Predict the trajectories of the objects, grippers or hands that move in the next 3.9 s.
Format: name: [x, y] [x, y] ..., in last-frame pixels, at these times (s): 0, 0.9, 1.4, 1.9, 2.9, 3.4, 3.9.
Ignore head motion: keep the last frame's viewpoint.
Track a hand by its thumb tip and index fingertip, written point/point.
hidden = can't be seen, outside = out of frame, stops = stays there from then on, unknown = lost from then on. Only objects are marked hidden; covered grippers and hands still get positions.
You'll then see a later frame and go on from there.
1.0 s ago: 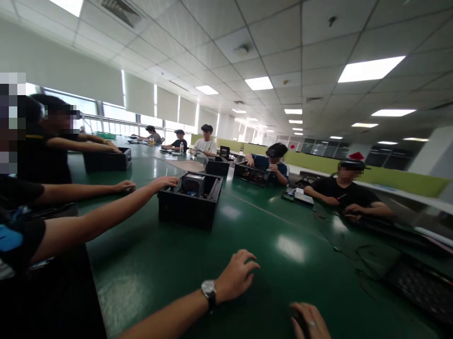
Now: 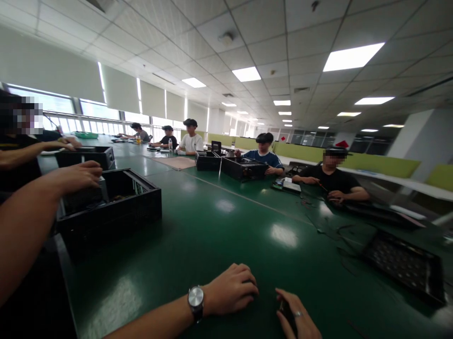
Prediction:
large black computer case with drive bay panel: [243, 169] [234, 189] [232, 192] [250, 328] [242, 300] [250, 314] [238, 304]
small dark memory stick: [286, 313] [284, 319] [295, 311] [348, 302] hidden hidden hidden
left hand: [253, 301]/[259, 295] [236, 191]/[237, 183] [242, 196]/[241, 189] outside [206, 259]/[220, 234] [233, 281]/[239, 249] outside/[249, 334]
right hand: [282, 310]/[277, 292] [282, 322]/[274, 299] [294, 311]/[287, 291] [349, 321]/[334, 269] [225, 275]/[227, 266] unknown

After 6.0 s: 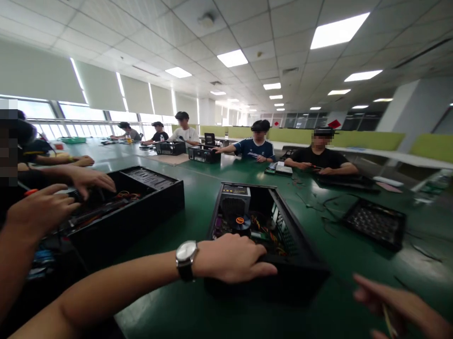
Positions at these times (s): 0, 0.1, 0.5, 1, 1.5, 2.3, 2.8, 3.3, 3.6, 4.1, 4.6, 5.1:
black computer case with orange-centred fan: [260, 237] [256, 258] [254, 261] [251, 262] [252, 260] [211, 230] [208, 199] [209, 198] [211, 198] [103, 204] stops
black computer case with teal fan: [205, 154] [205, 154] [205, 154] [205, 154] [205, 154] [205, 154] [205, 154] [205, 154] [205, 154] [287, 193] [296, 214] hidden
small dark memory stick: hidden [330, 262] [306, 252] [284, 243] [269, 237] hidden hidden hidden [287, 288] [278, 312] [301, 311] [335, 310]
left hand: [276, 255]/[258, 250] [271, 252]/[264, 248] [236, 250]/[255, 237] [222, 238]/[235, 222] [237, 249]/[247, 230] [232, 263]/[243, 241] [209, 231]/[223, 218] [228, 230]/[241, 222] [227, 227]/[239, 217] [275, 203]/[277, 192] [273, 217]/[270, 217] [260, 303]/[289, 271]

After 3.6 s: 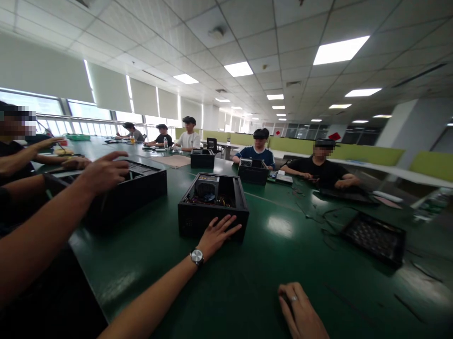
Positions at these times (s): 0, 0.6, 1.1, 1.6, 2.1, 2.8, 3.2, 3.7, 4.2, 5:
black computer case with orange-centred fan: [213, 205] [107, 206] stops
black computer case with teal fan: [253, 173] [284, 203] [289, 223] [275, 335] [280, 331] [281, 325] [277, 322] [274, 318] [222, 230] [107, 200]
small dark memory stick: [287, 303] [277, 329] [301, 328] [336, 327] hidden hidden hidden hidden hidden [278, 278]
left hand: [226, 236]/[239, 225] [275, 213]/[277, 202] [273, 228]/[271, 227] [260, 316]/[289, 284] [238, 287]/[277, 272] [244, 282]/[272, 261] [244, 288]/[267, 267] [251, 305]/[268, 277] [205, 268]/[215, 233] [225, 238]/[233, 228]
right hand: [283, 297]/[277, 296] [280, 328]/[270, 322] unknown

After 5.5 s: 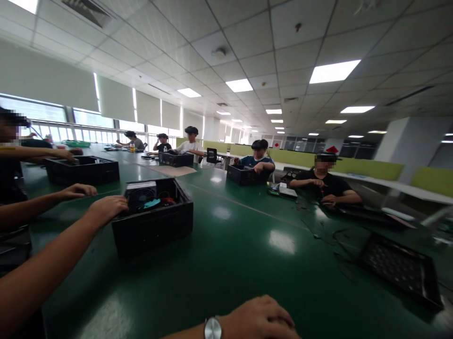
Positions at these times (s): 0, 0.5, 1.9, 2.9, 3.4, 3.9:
black computer case with orange-centred fan: [244, 175] [244, 175] outside outside outside [197, 292]
small dark memory stick: [283, 331] outside outside hidden hidden hidden
left hand: outside [275, 314]/[291, 312] outside/[253, 308] [197, 318]/[232, 286] outside/[266, 329] outside/[190, 306]

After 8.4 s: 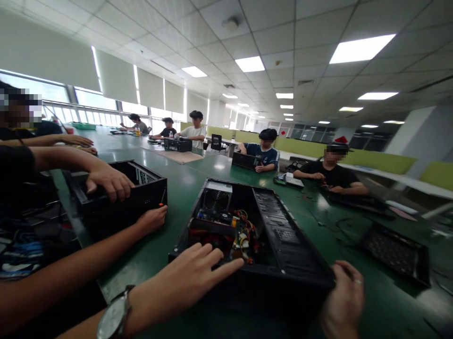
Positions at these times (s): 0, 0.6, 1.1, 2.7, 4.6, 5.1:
large black computer case with drive bay panel: [248, 245] [195, 196] [195, 196] [195, 196] [195, 196] hidden
black computer case with orange-centred fan: [244, 161] [244, 161] [244, 161] [280, 259] outside [227, 224]
small dark memory stick: hidden hidden [276, 269] [394, 331] hidden hidden
left hand: [215, 271]/[243, 258] [216, 257]/[232, 250] [245, 264]/[252, 263] [282, 273]/[271, 260] outside unknown
right hand: [326, 258]/[328, 255] [238, 196]/[240, 196] [277, 266]/[271, 262] [371, 329]/[347, 279] outside [288, 250]/[283, 232]

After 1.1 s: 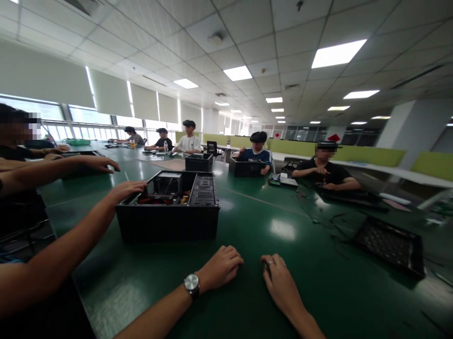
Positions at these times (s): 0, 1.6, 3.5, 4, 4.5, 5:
black computer case with orange-centred fan: [247, 168] [256, 258] outside [213, 227] [222, 220] [222, 220]
small dark memory stick: [267, 269] [362, 316] hidden hidden [286, 288] [290, 294]
left hand: [236, 267]/[243, 265] [263, 271]/[256, 259] outside/[276, 338] unknown
right hand: [268, 267]/[262, 263] [343, 317]/[320, 270] outside [277, 249]/[272, 231] [281, 289]/[280, 277] [289, 297]/[282, 286]

